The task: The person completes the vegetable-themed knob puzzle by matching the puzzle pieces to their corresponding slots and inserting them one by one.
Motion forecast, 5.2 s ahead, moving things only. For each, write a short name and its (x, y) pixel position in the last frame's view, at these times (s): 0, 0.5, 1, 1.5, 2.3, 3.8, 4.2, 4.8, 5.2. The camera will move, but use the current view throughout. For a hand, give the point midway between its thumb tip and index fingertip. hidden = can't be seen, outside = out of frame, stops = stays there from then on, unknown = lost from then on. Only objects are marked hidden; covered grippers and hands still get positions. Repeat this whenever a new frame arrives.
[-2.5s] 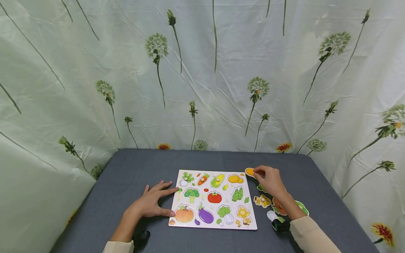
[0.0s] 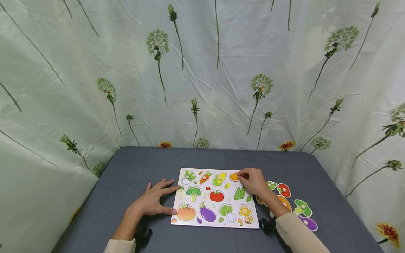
green broccoli puzzle piece: (302, 208) (302, 208) (302, 208) (302, 208) (302, 208) (302, 208) (302, 207) (302, 205) (298, 200)
right hand: (236, 178) (235, 178) (237, 178) (248, 177) (280, 185) (299, 208) (303, 210) (302, 208) (298, 203)

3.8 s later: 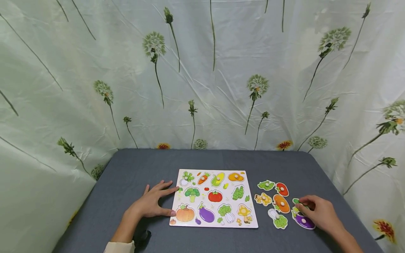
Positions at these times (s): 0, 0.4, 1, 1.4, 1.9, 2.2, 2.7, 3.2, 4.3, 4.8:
green broccoli puzzle piece: (299, 206) (299, 205) (299, 203) (295, 198) (280, 189) (265, 184) (245, 179) (228, 182) (198, 190) (192, 194)
right hand: (297, 206) (301, 208) (300, 207) (296, 202) (281, 192) (267, 186) (245, 182) (226, 184) (195, 192) (189, 195)

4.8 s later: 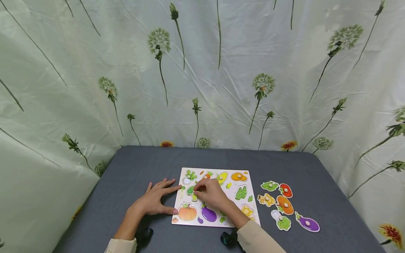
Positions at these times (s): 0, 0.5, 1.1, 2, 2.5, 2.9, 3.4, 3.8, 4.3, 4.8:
right hand: (191, 194) (191, 194) (196, 190) (220, 184) (245, 184) (270, 188) (285, 196) (287, 204) (286, 206) (284, 207)

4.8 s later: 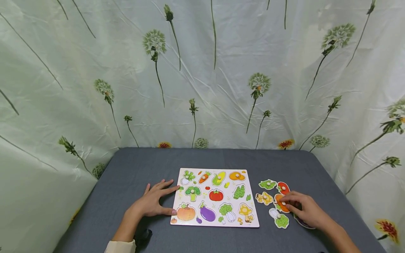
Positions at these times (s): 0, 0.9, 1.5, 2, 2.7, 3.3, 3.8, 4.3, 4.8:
orange pumpkin puzzle piece: (283, 203) (281, 196) (272, 191) (261, 188) (239, 188) (224, 189) (209, 197) (191, 206) (186, 213)
right hand: (281, 205) (281, 199) (272, 193) (259, 191) (235, 190) (220, 192) (205, 199) (188, 208) (183, 215)

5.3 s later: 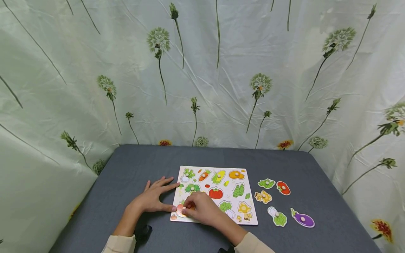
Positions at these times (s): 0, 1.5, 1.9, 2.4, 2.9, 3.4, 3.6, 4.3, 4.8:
red tomato puzzle piece: (283, 188) (283, 188) (283, 188) (283, 188) (283, 188) (284, 187) (286, 188) (282, 184) (270, 184)
right hand: (181, 212) (225, 189) (249, 184) (272, 180) (279, 187) (282, 190) (284, 190) (280, 186) (268, 185)

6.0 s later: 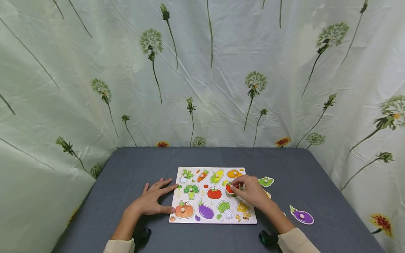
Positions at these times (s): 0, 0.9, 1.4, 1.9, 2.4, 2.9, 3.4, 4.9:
red tomato puzzle piece: (232, 188) (214, 193) stops
right hand: (229, 190) (212, 194) (210, 195) (210, 195) (213, 193) (230, 186) (250, 181) (265, 182)

